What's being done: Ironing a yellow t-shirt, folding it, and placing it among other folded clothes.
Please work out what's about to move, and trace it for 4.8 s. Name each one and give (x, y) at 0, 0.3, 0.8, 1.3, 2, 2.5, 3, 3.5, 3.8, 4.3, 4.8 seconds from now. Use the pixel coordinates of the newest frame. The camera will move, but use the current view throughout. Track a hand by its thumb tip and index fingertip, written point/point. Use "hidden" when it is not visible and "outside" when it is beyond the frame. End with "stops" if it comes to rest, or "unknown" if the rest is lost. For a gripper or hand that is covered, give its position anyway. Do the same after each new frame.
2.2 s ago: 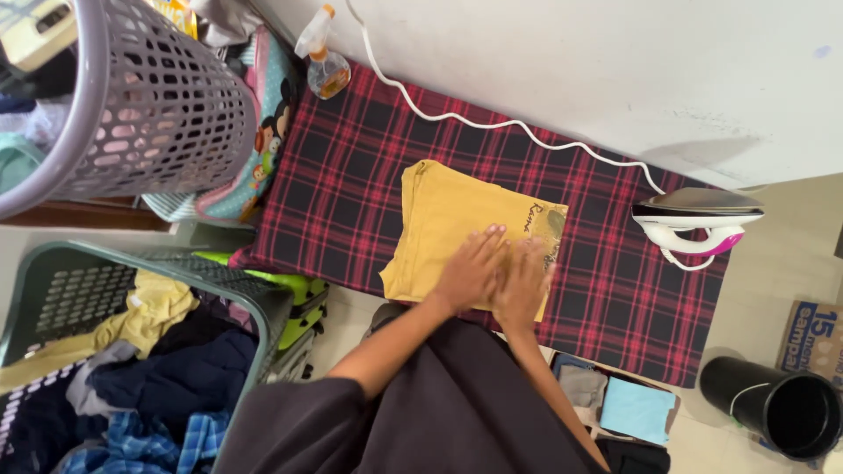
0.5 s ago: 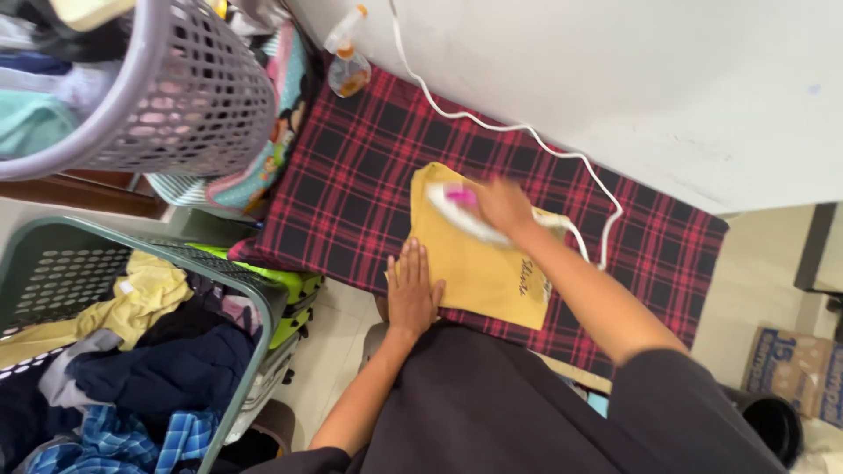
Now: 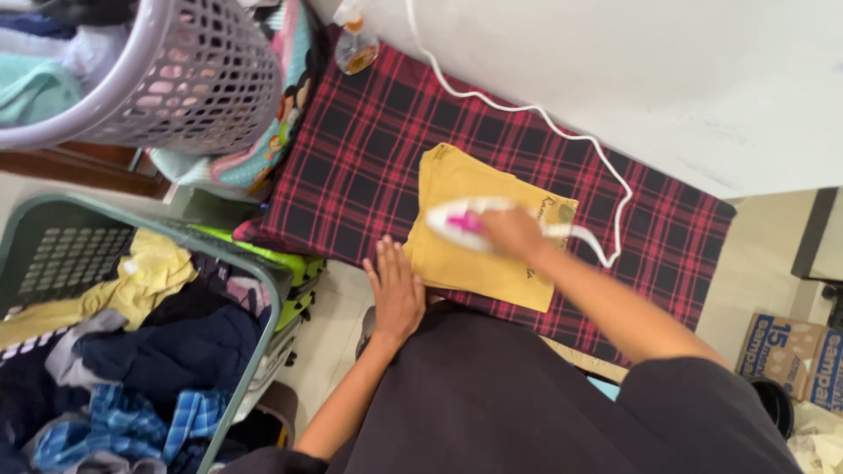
yellow printed t-shirt: (487, 237) (487, 237) (487, 237) (487, 237) (487, 237) (487, 237) (504, 236) (500, 227) (553, 154) (493, 208) (479, 224)
white and pink iron: (474, 224) (445, 221) (462, 221) (483, 206) (535, 173) (635, 168) (638, 191) stops
left hand: (419, 274)/(399, 243) (397, 257)/(372, 229) (384, 259)/(363, 238) (432, 285)/(426, 249) (433, 294)/(428, 256) (420, 297)/(423, 252) (434, 280)/(437, 265) (470, 204)/(483, 210) (496, 142)/(543, 149) (442, 250)/(437, 236) (438, 278)/(452, 255)
right hand: (474, 222)/(471, 215) (427, 222)/(435, 211) (461, 220)/(453, 213) (464, 201)/(473, 180) (519, 159)/(538, 148) (633, 171)/(661, 162) (575, 225)/(604, 231) (531, 236)/(542, 184) (547, 252)/(535, 201) (523, 271)/(543, 272) (613, 224)/(655, 214)

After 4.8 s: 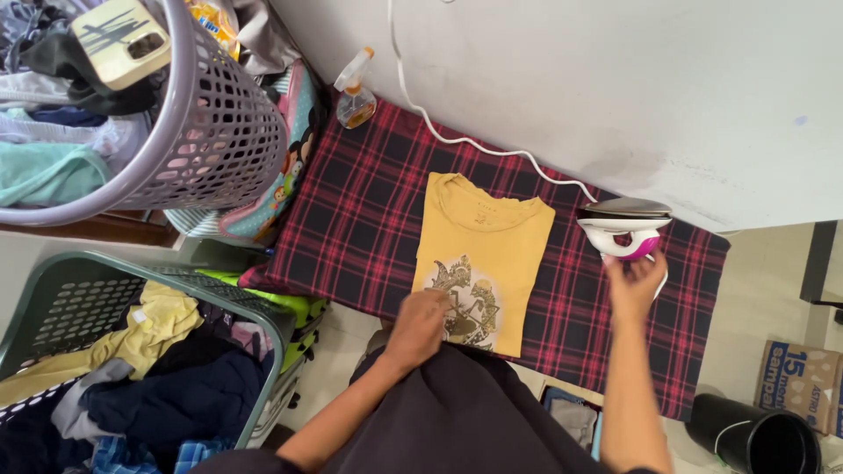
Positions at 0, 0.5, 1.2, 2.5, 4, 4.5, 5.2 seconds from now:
white and pink iron: (624, 228) (487, 254) (544, 208) (447, 193) (500, 233) (487, 220) (476, 202)
left hand: (436, 321)/(448, 297) (470, 340)/(489, 319) (470, 341)/(489, 321) (465, 337)/(485, 316) (460, 193)/(455, 169) (439, 179)/(437, 179) (428, 174)/(429, 172)
right hand: (605, 260)/(645, 249) (472, 253)/(466, 240) (524, 197)/(544, 184) (427, 178)/(443, 167) (483, 240)/(479, 231) (464, 219)/(479, 211) (454, 192)/(473, 188)

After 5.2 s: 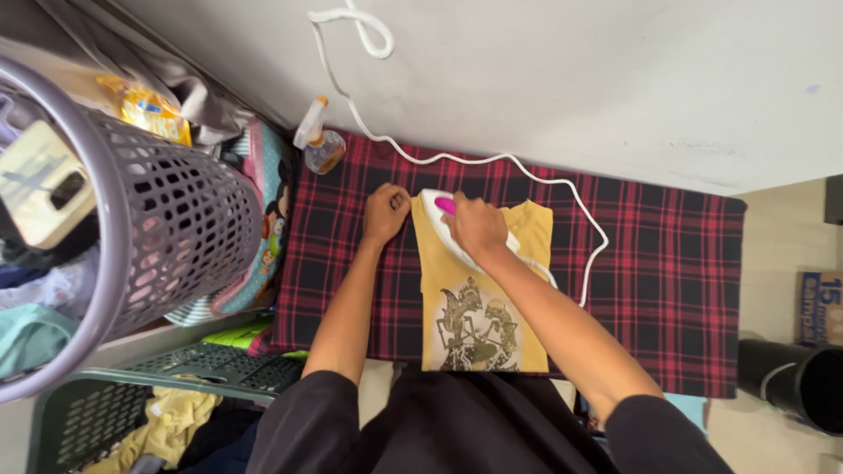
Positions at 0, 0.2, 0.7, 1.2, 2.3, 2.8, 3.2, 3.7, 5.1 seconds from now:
yellow printed t-shirt: (482, 283) (482, 283) (482, 283) (482, 283) (476, 287) (488, 289) (481, 294) (576, 390) outside
white and pink iron: (461, 228) (456, 232) (553, 236) (568, 240) (678, 244) (678, 244) (678, 244) (678, 244) hidden
left hand: (407, 199)/(407, 197) (404, 197)/(406, 195) (463, 255)/(452, 219) (467, 243)/(450, 208) (448, 344)/(439, 330) (451, 335)/(453, 320) (448, 334)/(455, 326) (527, 340)/(541, 345) outside
right hand: (437, 218)/(455, 207) (436, 233)/(451, 217) (531, 227)/(550, 218) (542, 246)/(542, 227) (524, 340)/(544, 339) (548, 373)/(534, 349) (516, 347)/(520, 326) (619, 432)/(616, 414) outside

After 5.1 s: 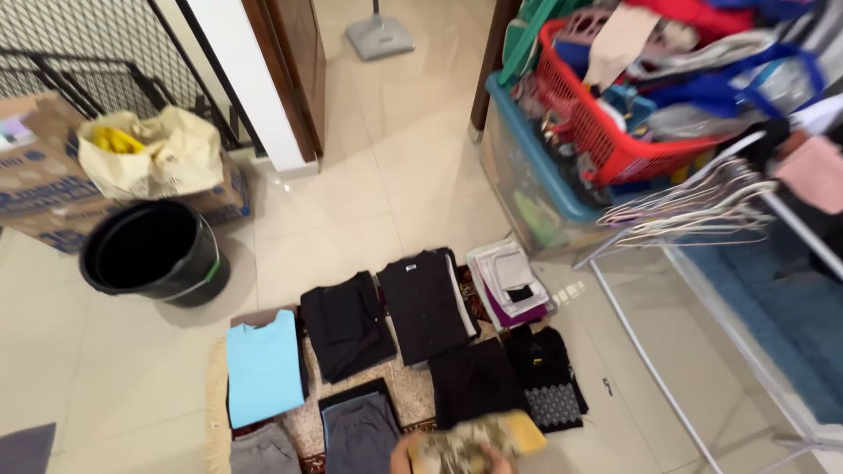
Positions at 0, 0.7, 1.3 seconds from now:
yellow printed t-shirt: (472, 445) (463, 278) (457, 271)
left hand: (416, 436)/(422, 426) (455, 332)/(427, 313) (470, 357)/(452, 337)
right hand: (479, 443)/(476, 429) (494, 312)/(499, 303) (501, 320)/(508, 318)

